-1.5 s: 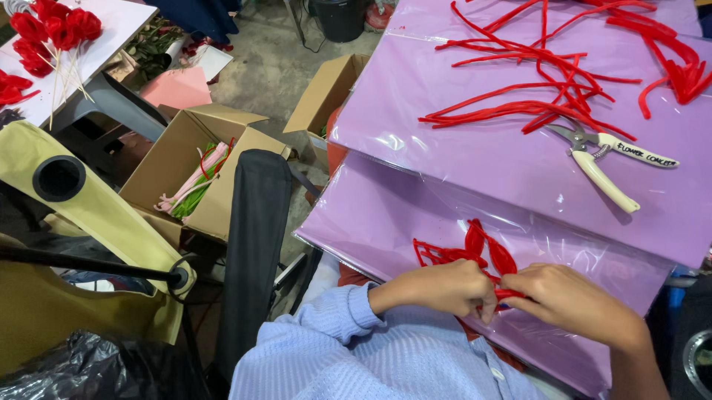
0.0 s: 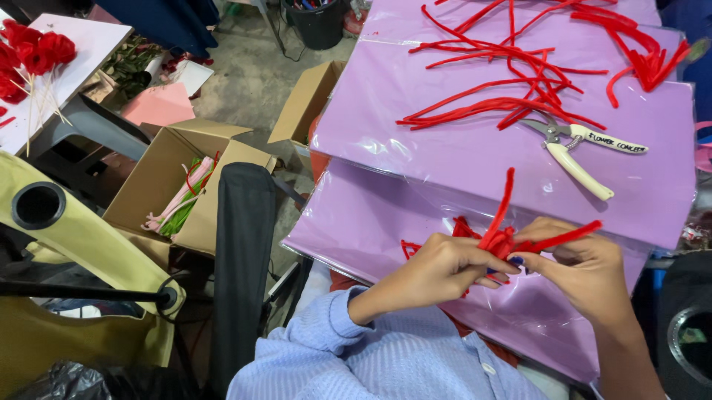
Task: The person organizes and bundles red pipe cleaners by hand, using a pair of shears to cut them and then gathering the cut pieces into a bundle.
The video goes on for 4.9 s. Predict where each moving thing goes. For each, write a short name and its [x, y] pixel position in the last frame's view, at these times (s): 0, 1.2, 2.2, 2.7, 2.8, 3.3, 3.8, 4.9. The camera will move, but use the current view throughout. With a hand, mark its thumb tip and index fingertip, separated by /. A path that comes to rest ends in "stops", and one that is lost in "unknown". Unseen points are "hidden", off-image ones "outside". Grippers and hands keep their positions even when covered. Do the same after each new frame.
red pipe cleaner petal bundle: [498, 247] [497, 253] [493, 244] [494, 243] [496, 244] [495, 241] [499, 243] [489, 235]
left hand: [483, 268]/[515, 271] [482, 272]/[508, 281] [487, 263]/[509, 268] [476, 262]/[506, 266] [481, 261]/[507, 266] [488, 252]/[509, 253] [485, 264]/[505, 269] [476, 255]/[497, 248]
right hand: [514, 256]/[514, 247] [508, 266]/[505, 251] [517, 248]/[520, 232] [511, 238]/[518, 229] [517, 237]/[519, 227] [523, 234]/[536, 225] [520, 236]/[529, 227] [502, 233]/[511, 236]

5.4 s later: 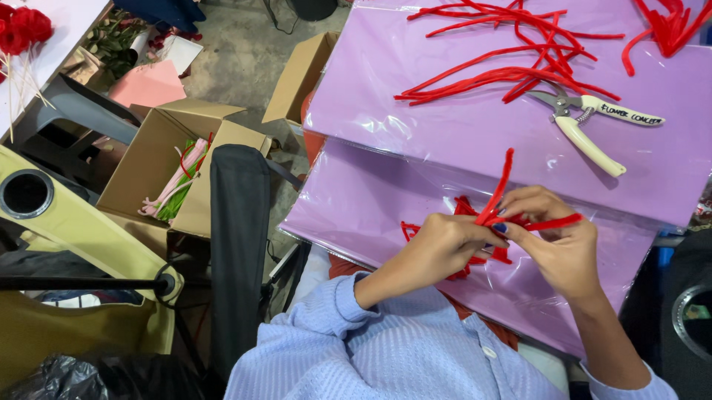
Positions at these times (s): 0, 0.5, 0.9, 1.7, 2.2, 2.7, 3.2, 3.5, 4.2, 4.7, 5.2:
red pipe cleaner petal bundle: [494, 223] [500, 224] [501, 224] [509, 237] [513, 241] [500, 225] stops
left hand: [483, 250]/[504, 245] [486, 244]/[511, 248] [489, 244]/[509, 240] [498, 264]/[519, 276] [495, 257]/[524, 267] [492, 248]/[510, 248] [486, 239]/[508, 242] [485, 241]/[509, 247] [485, 236]/[506, 247] [483, 236]/[506, 241] [487, 240]/[506, 252]
right hand: [500, 223]/[504, 217] [509, 223]/[507, 210] [509, 220]/[506, 218] [511, 238]/[500, 226] [520, 233]/[519, 232] [515, 234]/[515, 217] [517, 227]/[520, 208] [517, 230]/[522, 217] [510, 229]/[519, 199] [509, 230]/[505, 225] [495, 231]/[494, 210]

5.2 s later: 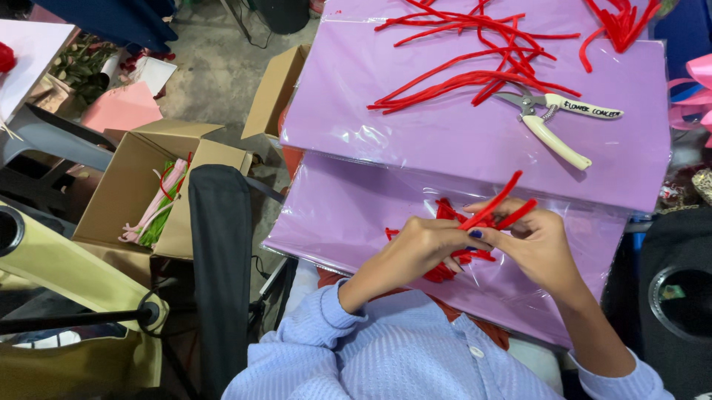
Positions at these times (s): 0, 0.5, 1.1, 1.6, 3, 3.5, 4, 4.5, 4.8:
red pipe cleaner petal bundle: [476, 224] [478, 229] [479, 233] [479, 227] [483, 244] [500, 279] [492, 238] [481, 202] [464, 195]
left hand: [465, 242]/[485, 252] [472, 245]/[492, 249] [475, 249]/[487, 256] [465, 241]/[478, 252] [444, 246]/[479, 253] [470, 271]/[497, 289] [475, 243]/[496, 255] [485, 212]/[490, 190] [471, 198]/[473, 190]
right hand: [473, 233]/[470, 212] [486, 233]/[478, 215] [490, 226]/[484, 223] [507, 236]/[504, 200] [492, 241]/[485, 239] [505, 263]/[502, 268] [505, 235]/[501, 241] [501, 209]/[509, 209] [490, 206]/[490, 204]

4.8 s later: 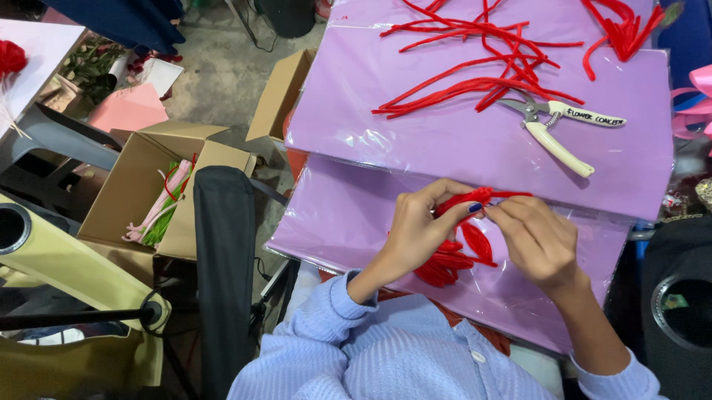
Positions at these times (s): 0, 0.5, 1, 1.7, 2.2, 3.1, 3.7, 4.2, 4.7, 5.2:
red pipe cleaner petal bundle: [467, 199] [457, 224] [483, 218] [456, 221] [446, 239] [450, 227] [448, 235] [450, 231] [438, 265] [444, 264]
left hand: [474, 203]/[476, 194] [472, 226]/[470, 222] [472, 217]/[468, 225] [471, 231]/[474, 226] [447, 247]/[449, 237] [463, 233]/[466, 233] [460, 241]/[465, 240] [465, 233]/[464, 238] [460, 254]/[464, 263] [463, 272]/[458, 277]
right hand: [493, 210]/[493, 209] [492, 236]/[487, 231] [492, 204]/[496, 200] [484, 218]/[479, 221] [462, 242]/[469, 245] [478, 225]/[474, 224] [474, 230]/[476, 240] [480, 224]/[481, 222] [494, 250]/[475, 237] [477, 267]/[479, 257]

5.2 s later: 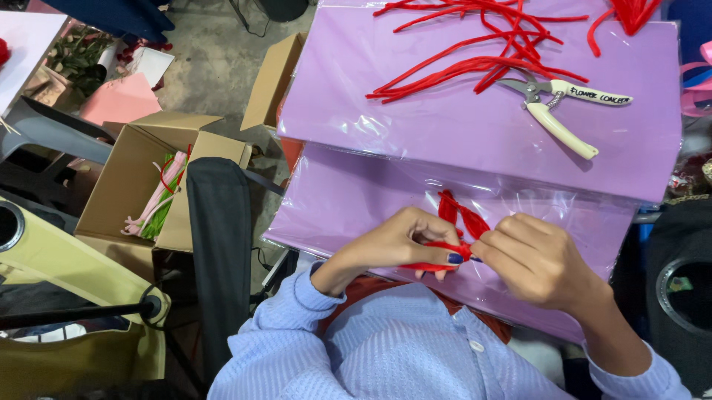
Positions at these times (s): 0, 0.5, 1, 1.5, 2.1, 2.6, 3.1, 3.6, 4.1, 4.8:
red pipe cleaner petal bundle: [441, 257] [448, 240] [449, 244] [462, 249] [492, 230] [525, 141] [524, 187] [530, 204] stops
left hand: [460, 264]/[455, 269] [454, 240]/[445, 243] [470, 242]/[457, 257] [489, 248]/[473, 263] [485, 216]/[468, 233] [489, 145]/[472, 87] [503, 196]/[514, 197] [516, 214]/[517, 224] [509, 214]/[509, 238] [511, 229]/[518, 236]
right hand: [474, 260]/[477, 248] [482, 236]/[468, 228] [472, 267]/[483, 234] [500, 236]/[498, 242] [496, 224]/[502, 247] [535, 180]/[526, 178] [558, 192]/[549, 165] [534, 204]/[523, 194] [538, 206]/[522, 192] [593, 204]/[575, 167]

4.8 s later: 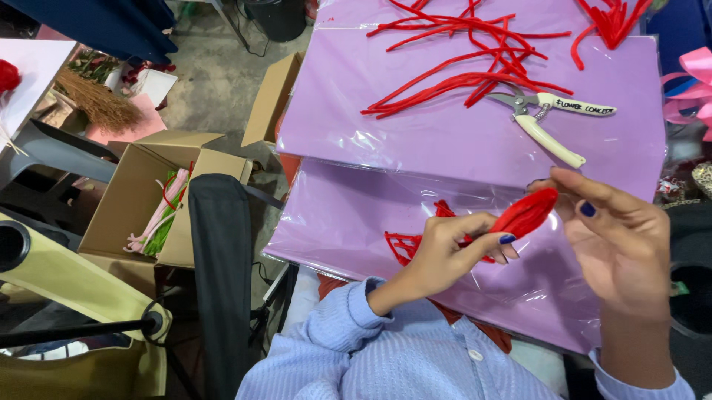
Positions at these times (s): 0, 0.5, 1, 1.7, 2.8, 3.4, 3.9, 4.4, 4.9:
red pipe cleaner petal bundle: [523, 216] [513, 221] [503, 223] [509, 216] [502, 220] [480, 215] [498, 230] [502, 225] [509, 233]
left hand: [504, 236]/[512, 243] [511, 237]/[517, 239] [510, 236]/[493, 246] [499, 225]/[505, 223] [508, 239]/[499, 226] [463, 218]/[453, 202] [473, 221]/[492, 206] [485, 223]/[494, 202] [503, 243]/[512, 243]
right hand: [581, 210]/[563, 175] [523, 217]/[522, 213] [513, 209]/[516, 213] [522, 221]/[517, 204] [515, 212]/[517, 209] [497, 220]/[491, 204] [521, 219]/[504, 223] [523, 217]/[532, 212] [528, 216]/[540, 204]

